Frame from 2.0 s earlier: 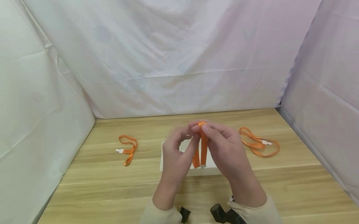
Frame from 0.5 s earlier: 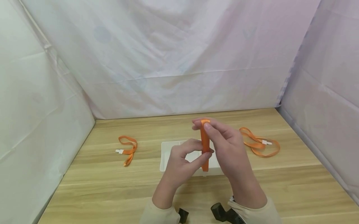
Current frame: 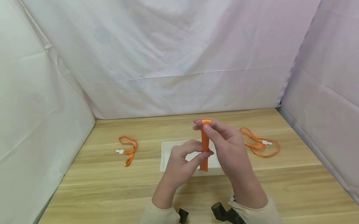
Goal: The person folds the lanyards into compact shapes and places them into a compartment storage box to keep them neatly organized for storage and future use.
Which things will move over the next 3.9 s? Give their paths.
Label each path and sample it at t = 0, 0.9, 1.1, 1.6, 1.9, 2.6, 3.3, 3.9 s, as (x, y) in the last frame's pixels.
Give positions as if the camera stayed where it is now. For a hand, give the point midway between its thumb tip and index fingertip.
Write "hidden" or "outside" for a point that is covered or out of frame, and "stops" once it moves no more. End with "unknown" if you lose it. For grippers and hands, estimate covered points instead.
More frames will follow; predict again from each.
right hand: (200, 126) (202, 134) (202, 131) (206, 125) (205, 125) (208, 132) (213, 122) (207, 127)

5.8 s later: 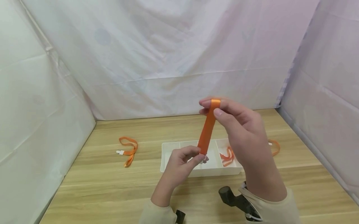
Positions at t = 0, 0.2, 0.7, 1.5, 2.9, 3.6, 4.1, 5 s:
orange lanyard with white clip: (208, 129) (209, 130) (208, 131) (200, 135) (203, 137) (203, 138) (204, 138) (183, 126)
left hand: (206, 157) (206, 157) (206, 149) (208, 145) (211, 153) (210, 155) (210, 154) (194, 142)
right hand: (211, 107) (210, 107) (204, 110) (196, 120) (200, 118) (200, 117) (201, 117) (200, 146)

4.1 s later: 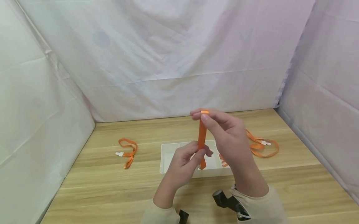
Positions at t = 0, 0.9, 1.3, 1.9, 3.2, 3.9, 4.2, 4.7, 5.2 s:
orange lanyard with white clip: (202, 138) (181, 126) (177, 126) stops
left hand: (209, 154) (193, 143) (190, 142) (191, 141) (191, 136) (189, 134) stops
right hand: (199, 118) (199, 146) (191, 159) (195, 156) (194, 158) (198, 154) (196, 158) (203, 152) (196, 163)

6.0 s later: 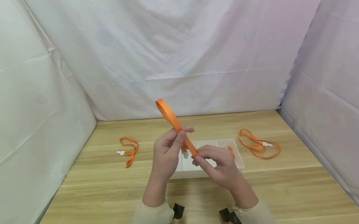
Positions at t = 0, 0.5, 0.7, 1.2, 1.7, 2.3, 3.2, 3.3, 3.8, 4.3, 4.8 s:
orange lanyard with white clip: (177, 126) (176, 126) (176, 126) (178, 127) (170, 127) (173, 140) (177, 138) (177, 138) (186, 146) (197, 150) (199, 154)
left hand: (189, 132) (188, 131) (189, 132) (191, 132) (177, 125) (161, 119) (168, 124) (169, 125) (183, 139) (193, 145) (197, 149)
right hand: (195, 161) (194, 158) (193, 156) (187, 155) (190, 156) (196, 163) (201, 163) (201, 163) (201, 154) (202, 147) (199, 148)

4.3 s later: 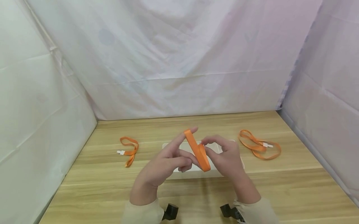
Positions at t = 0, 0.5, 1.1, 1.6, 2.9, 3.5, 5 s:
orange lanyard with white clip: (197, 151) (199, 154) (201, 157) (201, 156) (194, 140) (187, 141) (187, 148)
left hand: (194, 145) (198, 149) (199, 152) (200, 151) (188, 140) (185, 133) (188, 137)
right hand: (203, 147) (200, 148) (198, 148) (200, 148) (194, 148) (187, 153) (188, 165)

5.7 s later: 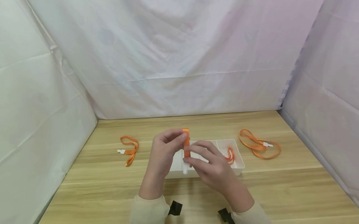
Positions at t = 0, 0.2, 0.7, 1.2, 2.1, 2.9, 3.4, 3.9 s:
orange lanyard with white clip: (187, 148) (188, 148) (194, 145) (199, 144) (201, 145) (197, 146) (205, 141) hidden
left hand: (187, 136) (189, 137) (196, 143) (198, 145) (199, 145) (199, 146) (190, 145) unknown
right hand: (187, 162) (187, 162) (193, 150) (197, 147) (199, 148) (197, 150) (205, 144) unknown

